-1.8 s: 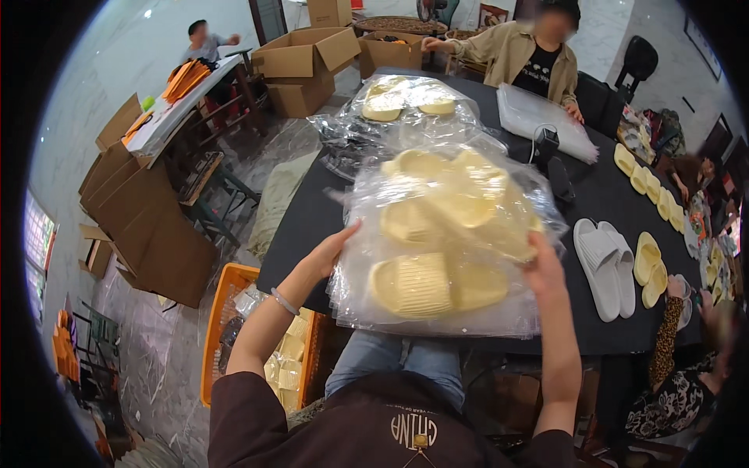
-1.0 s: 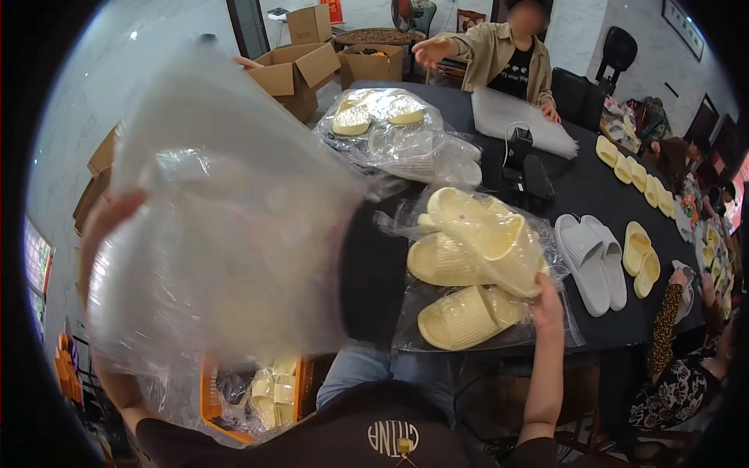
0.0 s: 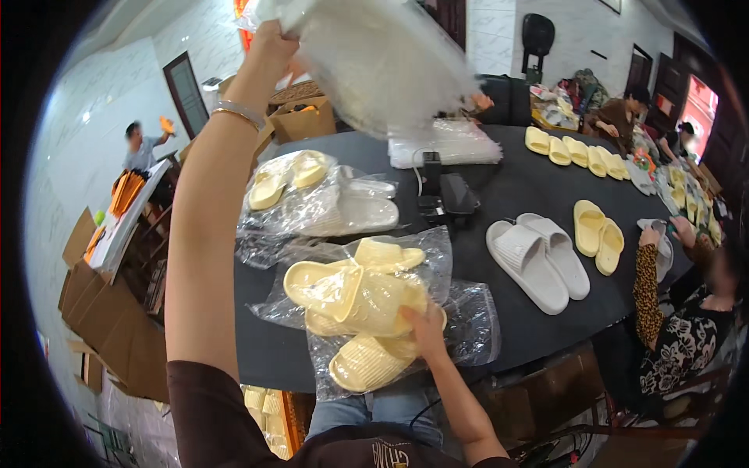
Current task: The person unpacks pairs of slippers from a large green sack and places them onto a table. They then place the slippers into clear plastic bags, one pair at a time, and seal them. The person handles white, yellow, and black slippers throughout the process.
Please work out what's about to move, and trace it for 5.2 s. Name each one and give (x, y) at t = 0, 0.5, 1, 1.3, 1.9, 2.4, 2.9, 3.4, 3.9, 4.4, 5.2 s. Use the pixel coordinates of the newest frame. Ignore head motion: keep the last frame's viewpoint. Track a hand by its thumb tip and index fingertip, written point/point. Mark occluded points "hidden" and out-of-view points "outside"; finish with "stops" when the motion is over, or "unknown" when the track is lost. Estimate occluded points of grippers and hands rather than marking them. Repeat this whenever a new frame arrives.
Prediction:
stack of clear plastic bags: (380, 64) (429, 62) (444, 50) (458, 153) stops
pair of yellow slippers: (355, 287) (359, 285) (362, 289) (361, 289) (376, 278) (386, 275) (387, 274) (386, 290) (373, 298) (290, 334) (303, 327)
clear plastic bag: (355, 278) (368, 276) (370, 277) (362, 280) (371, 275) (374, 275) (376, 275) (381, 287) (373, 292) (287, 329) (297, 326)
left hand: (291, 34)/(288, 22) (351, 22)/(357, 20) (384, 69)/(389, 76) (396, 175)/(400, 174) (308, 380)/(304, 368) (324, 390)/(322, 380) (308, 372)/(312, 362) (281, 339)/(307, 336) (288, 315)/(295, 302) (298, 411)/(282, 386) (239, 295)/(235, 286)
right hand: (403, 310)/(408, 294) (406, 309)/(409, 299) (404, 308)/(409, 298) (409, 310)/(412, 297) (423, 305)/(428, 287) (428, 301)/(432, 285) (433, 303)/(436, 286) (442, 297)/(453, 296) (441, 290)/(446, 278) (303, 247)/(309, 238) (463, 318)/(461, 314)

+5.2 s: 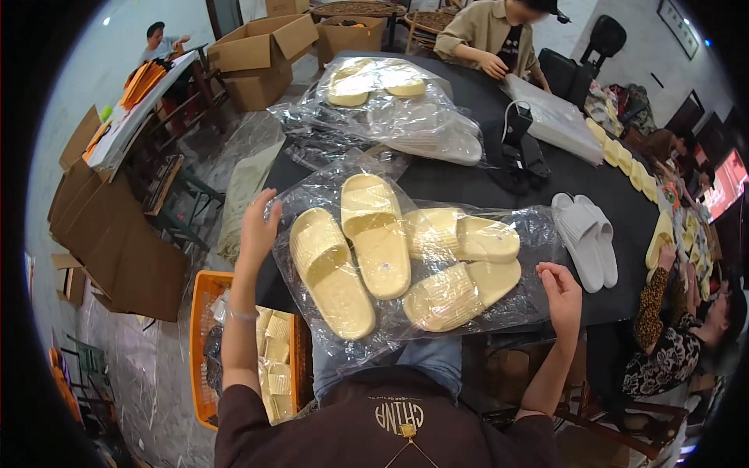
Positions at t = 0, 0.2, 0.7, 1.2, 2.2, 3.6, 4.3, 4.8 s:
pair of yellow slippers: (353, 254) (353, 254) (353, 254) (361, 287) (303, 264) (379, 142) (389, 41) (401, 82)
clear plastic bag: (349, 252) (350, 250) (351, 248) (358, 281) (292, 263) (381, 115) (384, 21) (396, 62)
left hand: (281, 206)/(275, 194) (295, 191)/(288, 189) (318, 197)/(296, 199) (334, 233)/(335, 237) (220, 279)/(228, 281) (360, 148)/(325, 141) (368, 11)/(361, 18) (377, 79)/(339, 68)
right hand: (545, 273)/(540, 268) (539, 278)/(536, 273) (518, 268)/(544, 246) (481, 265)/(515, 245) (338, 243)/(352, 232) (543, 171)/(546, 153) (602, 244)/(604, 227) (596, 267)/(597, 253)

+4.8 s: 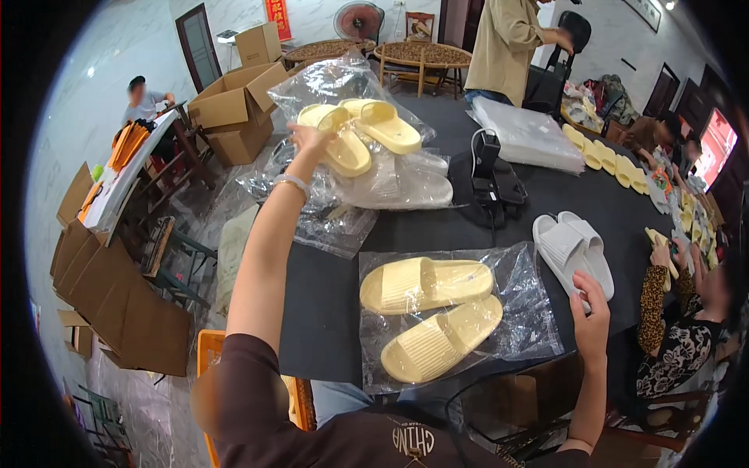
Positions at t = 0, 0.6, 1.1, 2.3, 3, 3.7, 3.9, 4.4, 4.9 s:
pair of yellow slippers: (433, 312) (433, 312) (415, 312) (507, 258) (312, 319) (419, 297) (426, 292) (426, 292) (333, 337)
clear plastic bag: (459, 314) (459, 314) (459, 314) (370, 317) (379, 306) (362, 320) (357, 312) (366, 309) (366, 309)
left hand: (333, 133)/(295, 127) (356, 293)/(349, 272) (355, 340)/(338, 313) (300, 330)/(271, 304) (294, 329)/(290, 310) (276, 264)/(267, 260) (274, 252)/(269, 255) (310, 331)/(294, 307) (302, 333)/(291, 313)
right hand: (576, 296)/(577, 279) (519, 311)/(513, 299) (420, 312)/(408, 299) (523, 241)/(518, 228) (305, 312)/(309, 301) (413, 287)/(427, 274) (419, 281)/(431, 266) (420, 283)/(433, 263) (325, 345)/(324, 321)

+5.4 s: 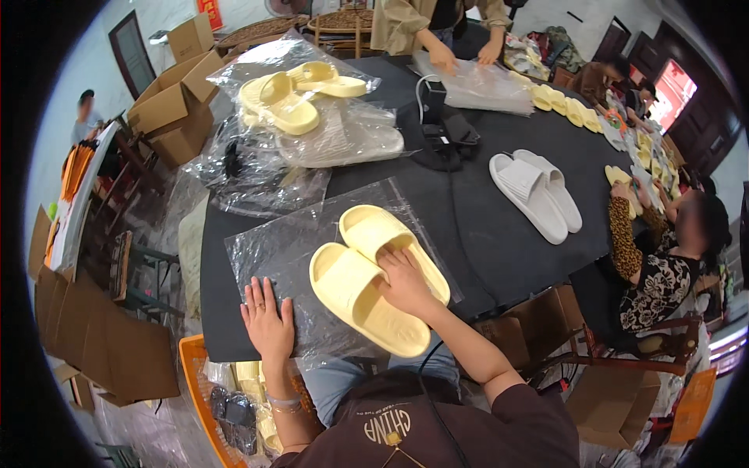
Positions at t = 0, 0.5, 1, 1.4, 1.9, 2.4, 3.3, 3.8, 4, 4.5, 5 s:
pair of yellow slippers: (301, 94) (301, 94) (301, 94) (301, 94) (301, 94) (299, 84) (284, 65) (347, 65) (400, 158) (368, 249) (422, 217)
pair of yellow slippers: (377, 278) (490, 225) (537, 197) (538, 195) (544, 198) stops
clear plastic bag: (289, 77) (289, 77) (289, 77) (289, 77) (289, 77) (291, 76) (277, 54) (299, 51) (328, 169) (348, 259) (349, 265)
right hand: (375, 279)/(374, 255) (497, 214)/(494, 200) (547, 192)/(548, 190) (548, 181)/(554, 174) (342, 106)/(358, 89) (313, 91)/(326, 84) (299, 60)/(305, 63) (381, 58)/(383, 46) (434, 151)/(434, 130) (381, 243)/(370, 233) (430, 214)/(433, 205)

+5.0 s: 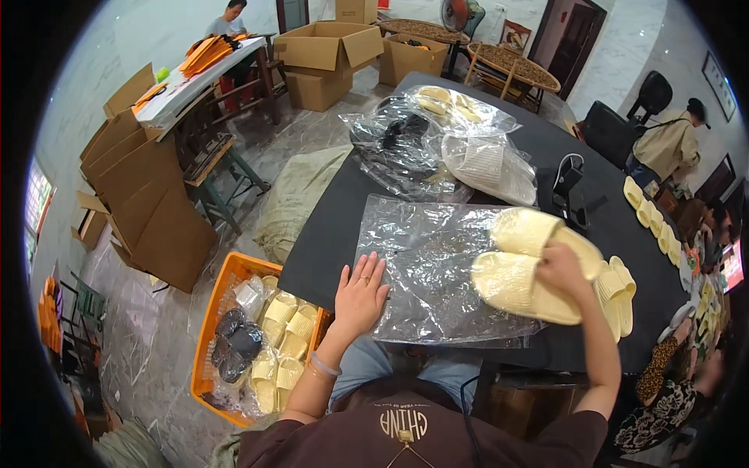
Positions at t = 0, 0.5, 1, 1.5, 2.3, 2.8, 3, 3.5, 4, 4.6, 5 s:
pair of yellow slippers: (536, 267) (512, 233) (396, 266) (462, 272) (417, 261) (494, 267) (493, 267) (494, 268) (429, 290) (479, 281) (480, 281)
right hand: (537, 268)/(541, 262) (538, 233)/(531, 225) (391, 254)/(403, 256) (460, 261)/(470, 267) (406, 247)/(417, 252) (486, 254)/(494, 262) (485, 253)/(494, 260) (488, 251)/(496, 260) (417, 280)/(430, 282) (470, 272)/(478, 277) (469, 273)/(476, 277)

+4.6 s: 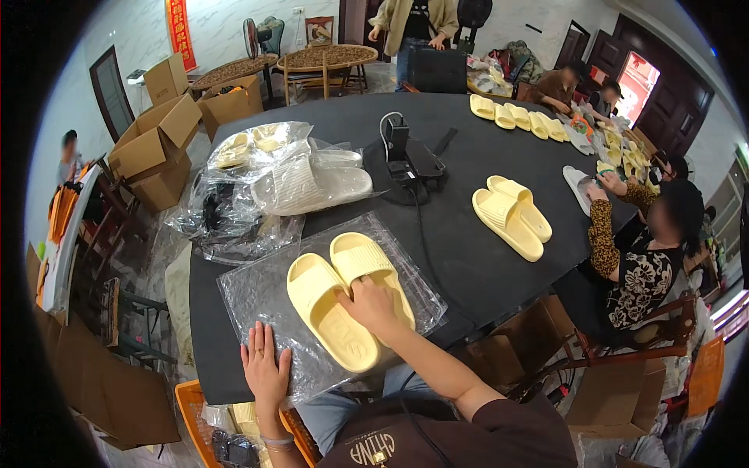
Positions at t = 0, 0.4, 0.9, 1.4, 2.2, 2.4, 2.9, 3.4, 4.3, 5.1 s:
pair of yellow slippers: (350, 300) (351, 299) (351, 298) (351, 299) (350, 300) (351, 300) (352, 300) (365, 282) (496, 248) (515, 225)
right hand: (341, 294)/(355, 291) (340, 296)/(353, 293) (339, 295)/(354, 296) (339, 295)/(354, 294) (340, 296)/(353, 293) (340, 294)/(355, 297) (341, 296)/(354, 294) (362, 271)/(380, 275) (498, 240)/(502, 238) (444, 214)/(444, 202)

